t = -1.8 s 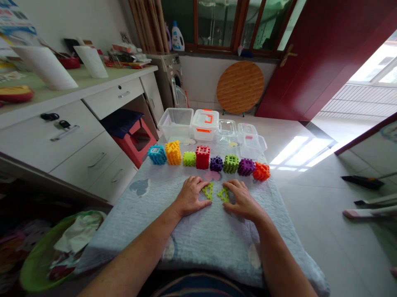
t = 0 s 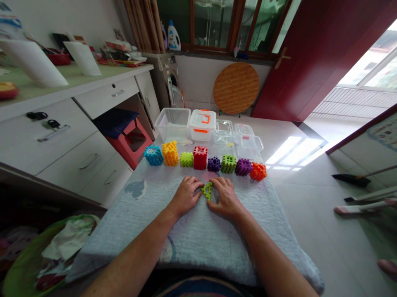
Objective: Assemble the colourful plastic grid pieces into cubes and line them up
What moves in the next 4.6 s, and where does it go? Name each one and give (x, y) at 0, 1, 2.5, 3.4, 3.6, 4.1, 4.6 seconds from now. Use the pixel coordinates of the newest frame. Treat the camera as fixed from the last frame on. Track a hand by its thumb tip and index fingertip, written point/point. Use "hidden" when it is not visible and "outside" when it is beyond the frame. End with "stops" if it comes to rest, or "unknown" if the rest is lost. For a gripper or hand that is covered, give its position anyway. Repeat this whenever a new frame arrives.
lime green triangular grid piece: (205, 191) (206, 190) (208, 190) (190, 177) (180, 162) hidden hidden
lime green triangular grid piece: (208, 191) (209, 190) (210, 190) (192, 177) (181, 162) hidden hidden
left hand: (202, 192)/(205, 186) (209, 203)/(203, 193) (203, 194)/(201, 194) (183, 184)/(183, 185) (176, 170)/(174, 172) (184, 160)/(182, 163) (187, 161)/(183, 162)
right hand: (209, 201)/(208, 181) (216, 192)/(215, 192) (217, 194)/(217, 194) stops

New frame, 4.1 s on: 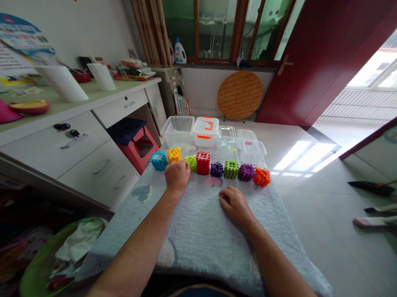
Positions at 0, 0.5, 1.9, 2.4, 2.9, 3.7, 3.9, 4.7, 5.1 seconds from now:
shallow clear square plastic container: (252, 152) (252, 152) (252, 152) (252, 152) (256, 149) (216, 195) stops
left hand: (188, 166)/(185, 168) (190, 166)/(187, 168) (202, 190)/(203, 189) (202, 189)/(203, 189) (201, 188)/(202, 188) (194, 184)/(199, 174) (201, 200)/(201, 170) (213, 211)/(206, 173) (213, 211)/(206, 173)
right hand: (222, 199)/(219, 198) (223, 199)/(219, 198) (228, 197)/(225, 195) (265, 159)/(263, 151) (265, 155)/(263, 155) (228, 209)/(226, 208) (232, 214)/(230, 199) (261, 186)/(264, 163) (258, 185)/(254, 165)

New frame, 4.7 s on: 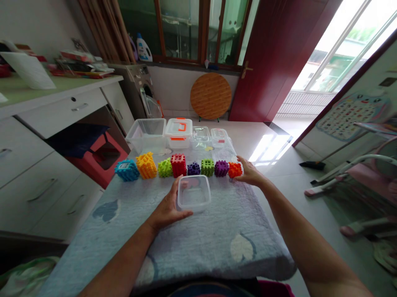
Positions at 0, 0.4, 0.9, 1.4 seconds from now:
right hand: (234, 178)/(235, 157) (232, 178)/(228, 160) (234, 177)/(230, 169) (234, 180)/(234, 169)

